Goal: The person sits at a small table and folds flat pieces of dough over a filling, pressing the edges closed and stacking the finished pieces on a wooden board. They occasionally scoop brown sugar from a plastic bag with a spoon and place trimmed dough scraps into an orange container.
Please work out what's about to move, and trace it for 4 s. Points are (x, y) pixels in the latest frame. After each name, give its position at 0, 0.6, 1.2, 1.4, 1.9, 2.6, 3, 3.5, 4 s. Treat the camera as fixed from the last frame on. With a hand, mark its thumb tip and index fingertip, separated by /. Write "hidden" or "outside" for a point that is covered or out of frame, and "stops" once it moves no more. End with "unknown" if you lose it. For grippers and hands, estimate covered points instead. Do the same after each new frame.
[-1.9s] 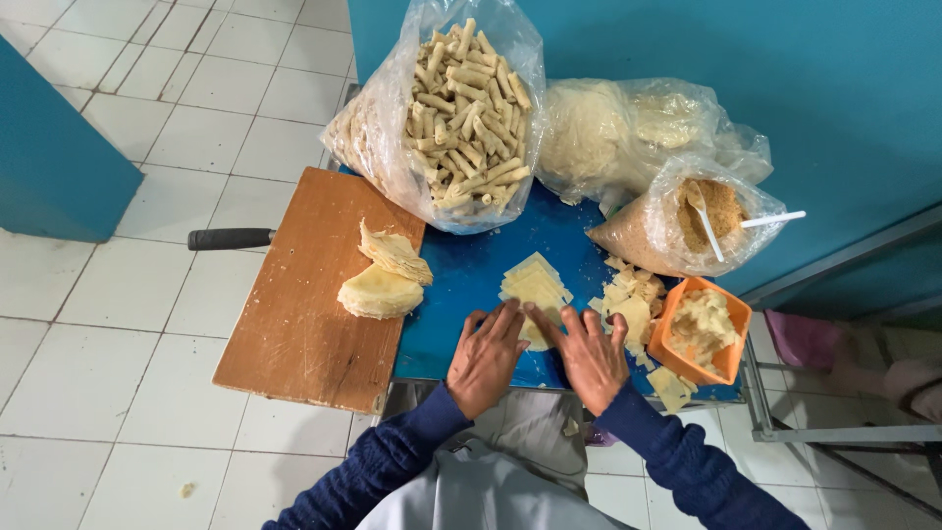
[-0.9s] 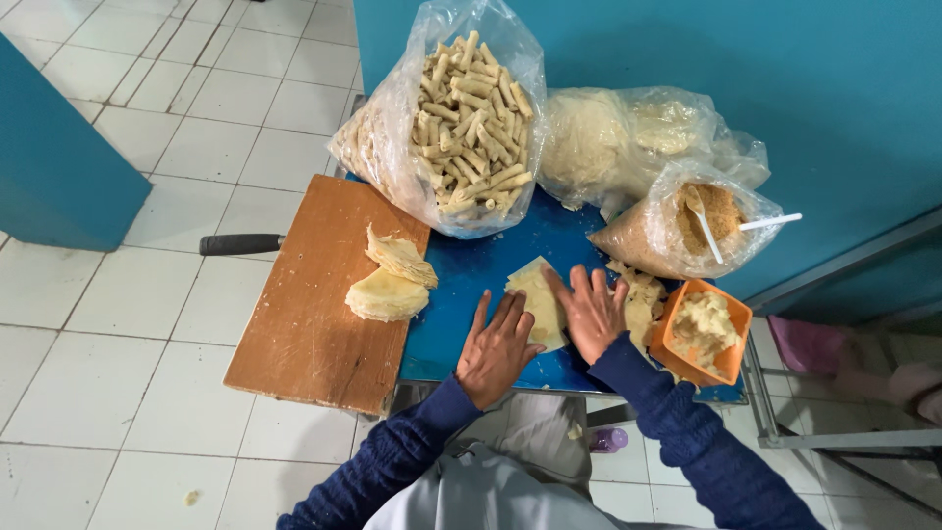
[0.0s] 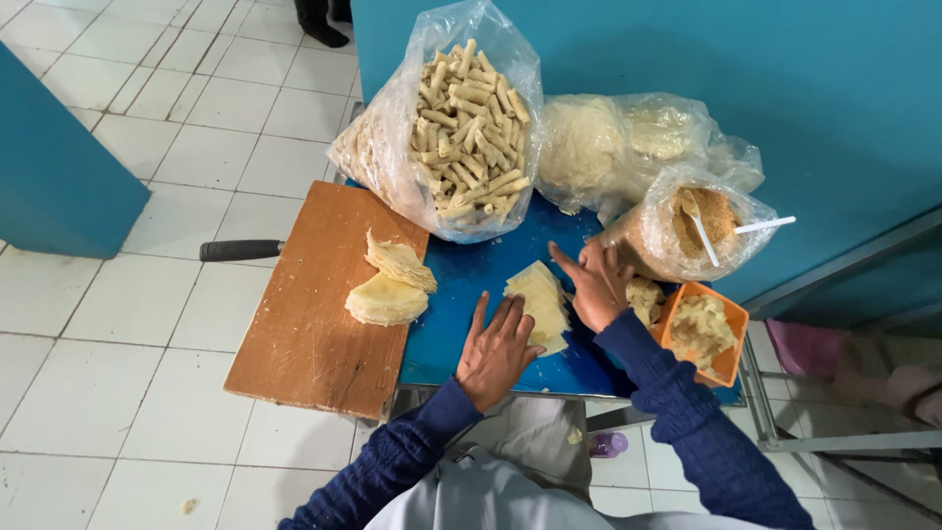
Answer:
white plastic spoon: (702, 234) (702, 234) (702, 230) (712, 232) (707, 258) (580, 317) (552, 334) (583, 326) hidden
left hand: (541, 349)/(525, 319) (542, 346)/(525, 318) (540, 344)/(522, 319) (539, 342)/(522, 319) (534, 341)/(520, 322) (517, 345)/(501, 325) (510, 340)/(496, 324) (510, 339)/(511, 327) (525, 346)/(525, 323)
right hand: (581, 280)/(542, 245) (663, 249)/(668, 245) (713, 251)/(719, 227) (727, 247)/(726, 221) (727, 271)/(716, 259) (611, 333)/(598, 320) (586, 349)/(570, 330) (613, 345)/(599, 322) (691, 259)/(690, 231)

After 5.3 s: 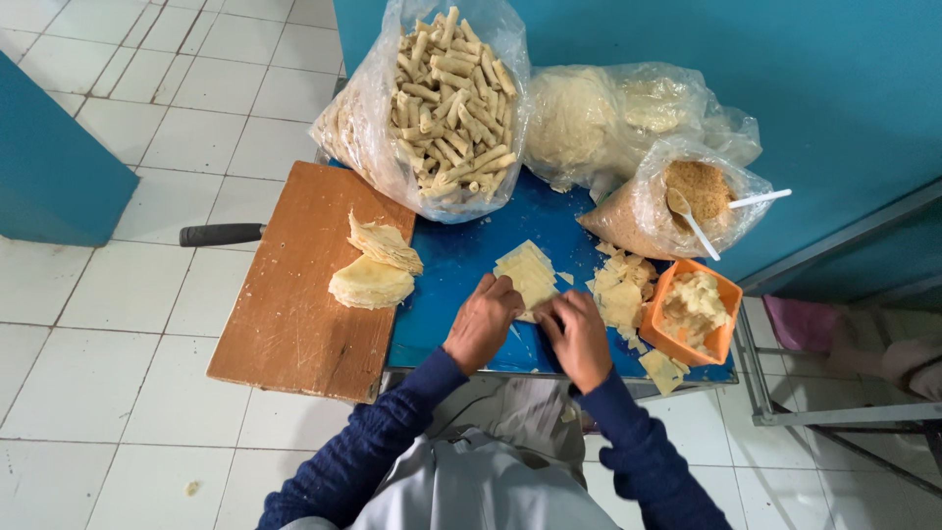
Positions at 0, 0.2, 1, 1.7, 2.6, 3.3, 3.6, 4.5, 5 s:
thin square dough wrapper: (530, 296) (530, 294) (531, 293) (530, 294) (528, 291) (525, 284) (522, 290) (540, 293) (515, 245)
left hand: (513, 313)/(516, 312) (515, 310)/(519, 308) (519, 307)/(518, 306) (522, 312)/(523, 297) (516, 303)/(519, 296) (503, 310)/(524, 279) (502, 319)/(517, 302) (524, 309)/(525, 275) (509, 291)/(493, 265)
right hand: (540, 315)/(544, 310) (538, 313)/(537, 307) (531, 315)/(535, 308) (536, 307)/(537, 299) (549, 309)/(543, 292) (542, 292)/(531, 271) (544, 294)/(533, 280) (560, 292)/(550, 287) (539, 244)/(528, 241)

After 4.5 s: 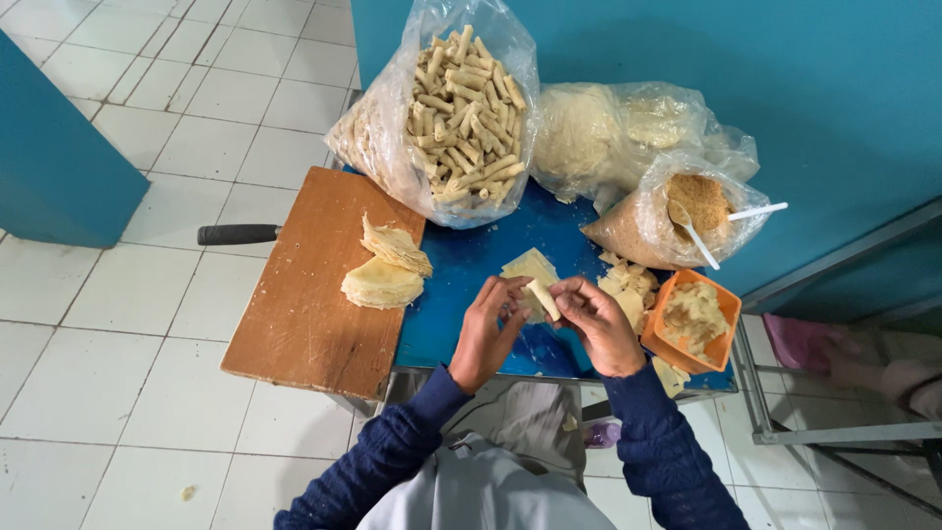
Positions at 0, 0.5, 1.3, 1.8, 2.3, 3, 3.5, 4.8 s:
white plastic spoon: (693, 234) (693, 234) (690, 234) (693, 246) (694, 247) (554, 306) (552, 307) (689, 244)
thin square dough wrapper: (543, 300) (520, 253) (423, 128) stops
left hand: (528, 315)/(530, 281) (514, 297)/(499, 271) (514, 312)/(504, 296) (510, 306)/(509, 297) (508, 303)/(508, 287) (511, 317)/(501, 299) (507, 304)/(501, 301) (507, 314)/(514, 294)
right hand: (563, 299)/(554, 294) (544, 251)/(533, 248) (699, 258)/(709, 241) (716, 257)/(719, 252) (717, 268)/(713, 257) (585, 313)/(582, 307) (585, 314)/(582, 306) (563, 317)/(568, 315)

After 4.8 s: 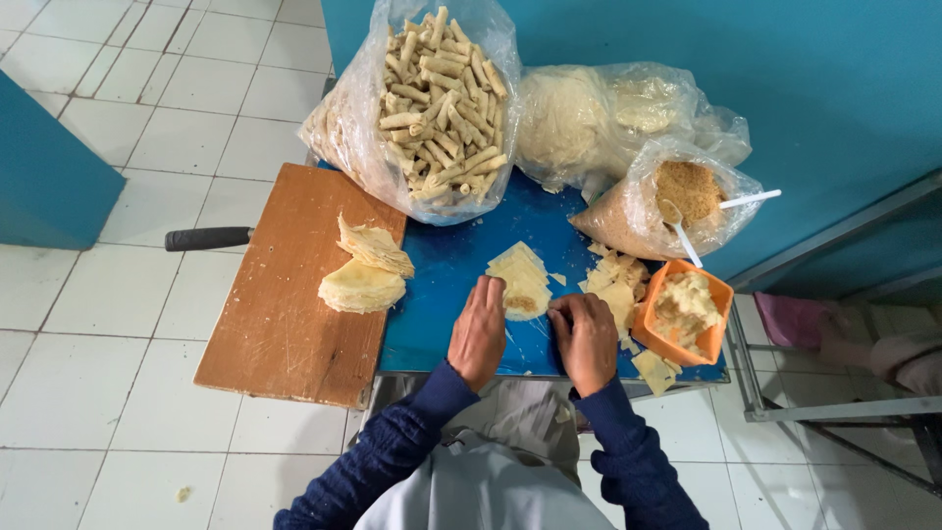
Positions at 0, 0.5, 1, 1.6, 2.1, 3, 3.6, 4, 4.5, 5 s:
thin square dough wrapper: (521, 290) (523, 291) (523, 290) (524, 290) (522, 291) (523, 287) (522, 289) (517, 283) (523, 268) (539, 260)
left hand: (496, 310)/(502, 289) (508, 305)/(510, 282) (503, 298)/(505, 279) (519, 300)/(510, 282) (517, 318)/(519, 300) (516, 297)/(517, 293) (514, 297)/(516, 289) (503, 300)/(507, 283) (500, 323)/(511, 300) (502, 323)/(511, 300)
right hand: (554, 310)/(558, 309) (552, 307)/(554, 303) (551, 306)/(553, 302) (548, 313)/(543, 289) (541, 303)/(537, 292) (527, 302)/(531, 295) (529, 297)/(529, 290) (542, 298)/(526, 271) (526, 282)/(518, 250) (538, 261)/(534, 232)

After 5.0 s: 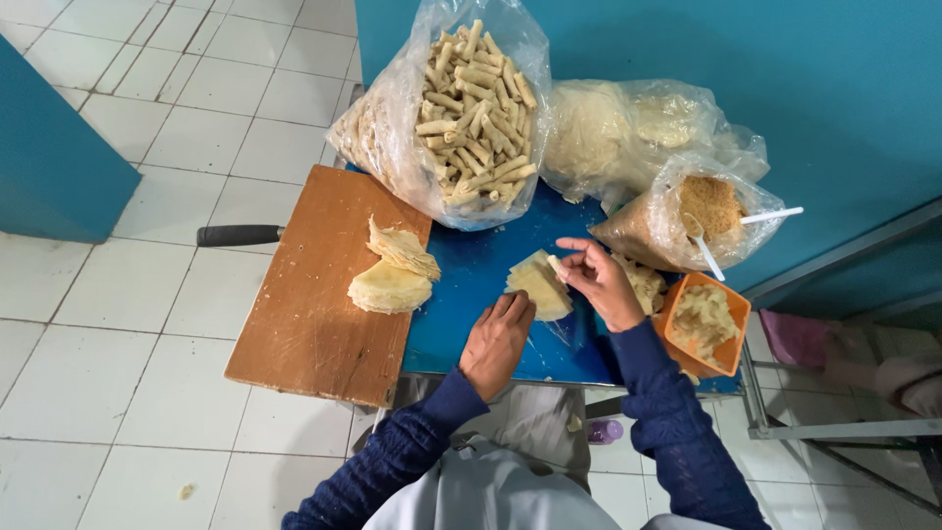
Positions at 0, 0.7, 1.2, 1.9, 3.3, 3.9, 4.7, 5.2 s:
white plastic spoon: (702, 246) (699, 246) (698, 246) (721, 240) (557, 298) (555, 298) (674, 267) (708, 244)
left hand: (519, 329)/(529, 307) (516, 328)/(529, 305) (524, 312)/(511, 294) (517, 305)/(518, 298) (515, 315)/(541, 291) (514, 305)/(518, 280) (527, 308)/(528, 288) (529, 313)/(533, 296)
right hand: (557, 269)/(553, 240) (666, 174)/(660, 152) (709, 260)/(711, 246) (744, 253)/(740, 243) (582, 301)/(574, 297) (580, 301)/(574, 297) (694, 276)/(687, 265) (625, 287)/(615, 277)

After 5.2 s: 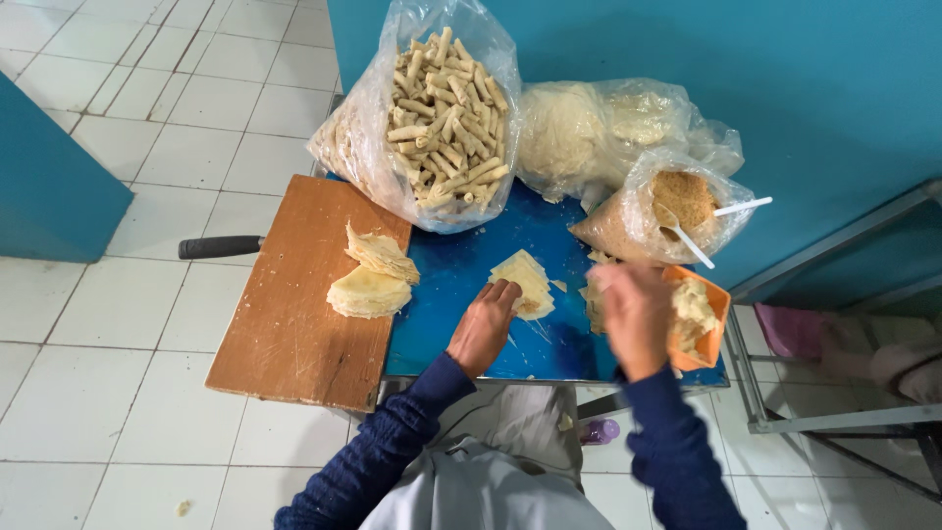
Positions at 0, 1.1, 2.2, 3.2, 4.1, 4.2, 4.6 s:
thin square dough wrapper: (525, 289) (524, 291) (522, 289) (526, 282) (525, 271) (526, 269) hidden
left hand: (513, 314)/(517, 296) (520, 326)/(520, 300) (515, 303)/(519, 295) (509, 290)/(514, 287) (520, 331)/(516, 302) stops
right hand: (606, 283)/(595, 274) (542, 312)/(536, 300) (528, 303)/(528, 294) (528, 297)/(529, 290) (524, 282)/(515, 246) (523, 277)/(512, 244) (583, 139)/(574, 105)

